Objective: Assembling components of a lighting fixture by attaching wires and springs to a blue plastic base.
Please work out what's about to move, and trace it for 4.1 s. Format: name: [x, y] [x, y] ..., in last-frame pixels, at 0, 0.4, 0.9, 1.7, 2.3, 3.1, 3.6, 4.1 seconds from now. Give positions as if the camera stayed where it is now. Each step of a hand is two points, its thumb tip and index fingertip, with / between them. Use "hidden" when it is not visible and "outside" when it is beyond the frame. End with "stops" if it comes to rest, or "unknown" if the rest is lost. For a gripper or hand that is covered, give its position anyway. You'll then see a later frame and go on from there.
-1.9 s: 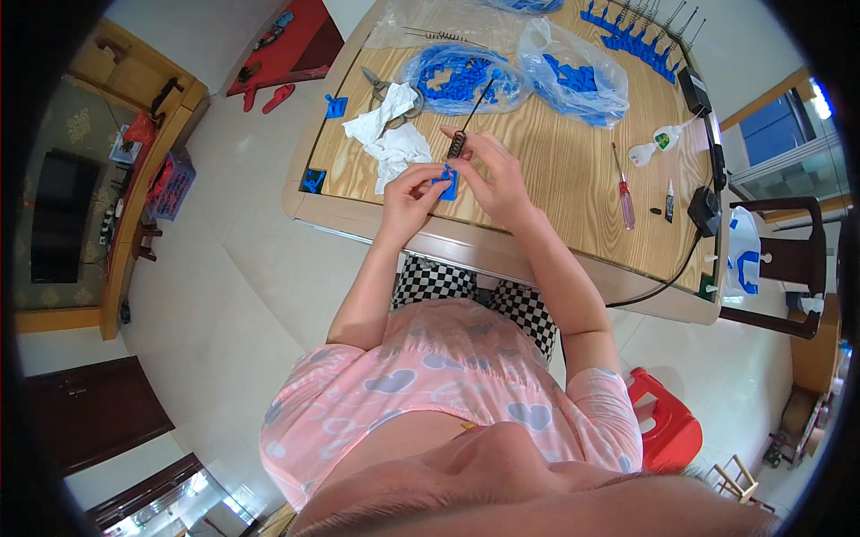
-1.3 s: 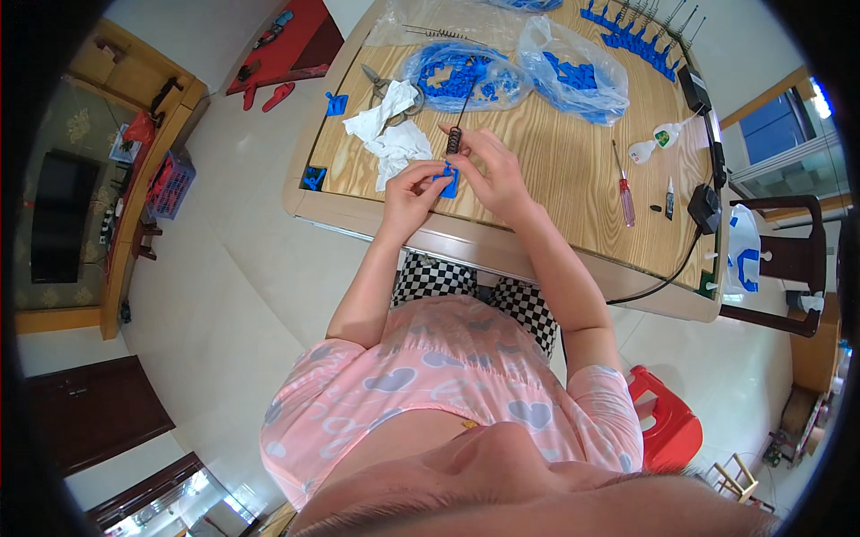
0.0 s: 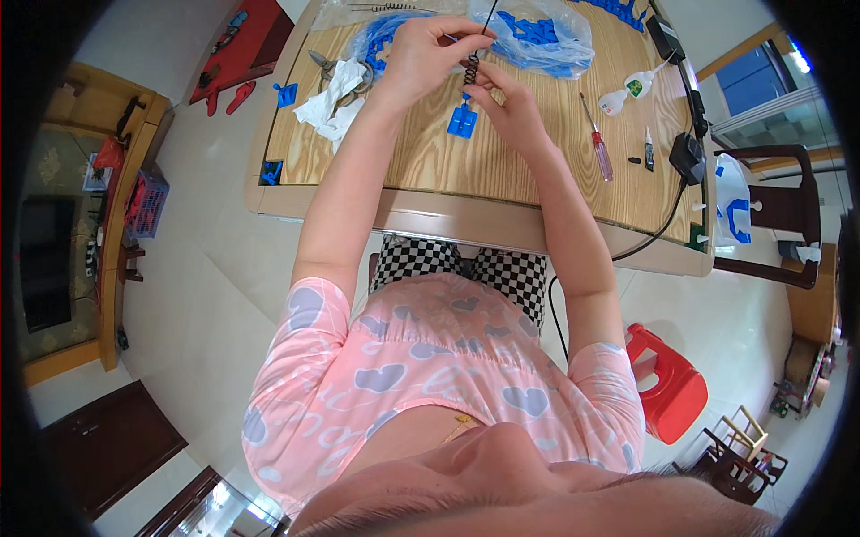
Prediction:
black coiled spring rod with blue tip: [473, 64] [474, 68] [472, 69] [466, 80] [465, 74] stops
left hand: [486, 44]/[489, 35] [481, 44]/[486, 36] [484, 41]/[487, 33] [467, 43]/[474, 38] stops

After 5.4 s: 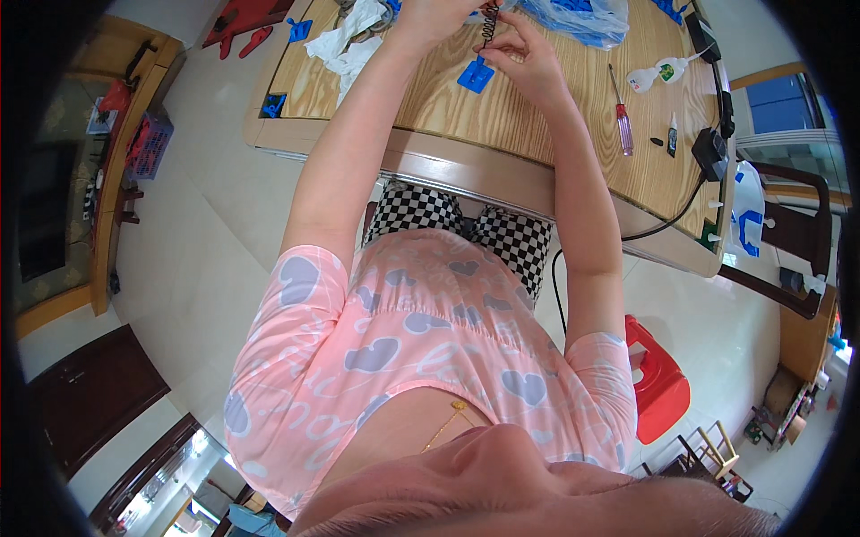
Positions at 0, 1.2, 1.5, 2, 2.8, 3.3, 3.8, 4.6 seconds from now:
right hand: [485, 53]/[496, 16] [485, 55]/[490, 48] stops

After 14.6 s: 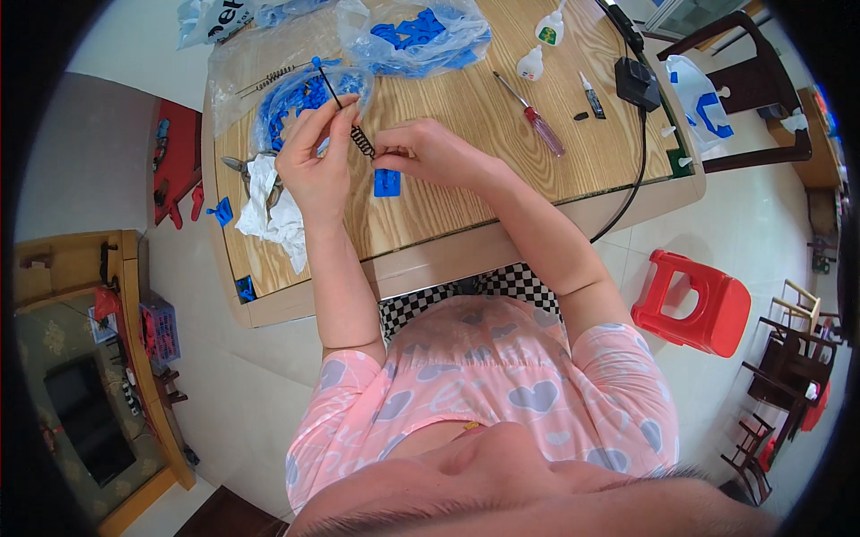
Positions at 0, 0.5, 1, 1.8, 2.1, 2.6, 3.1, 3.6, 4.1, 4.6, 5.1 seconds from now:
left hand: [348, 111]/[347, 97] [347, 116]/[346, 99] [350, 115]/[348, 99] [347, 129]/[344, 113] [345, 129]/[343, 113] [345, 124]/[343, 107] [344, 110]/[339, 97] [343, 104]/[342, 88] stops
right hand: [382, 166]/[386, 157] [383, 168]/[388, 158] [395, 191]/[390, 163] [395, 198]/[390, 169] [395, 195]/[389, 165] [384, 154]/[381, 145] [385, 148]/[383, 141] [381, 157]/[381, 144] stops

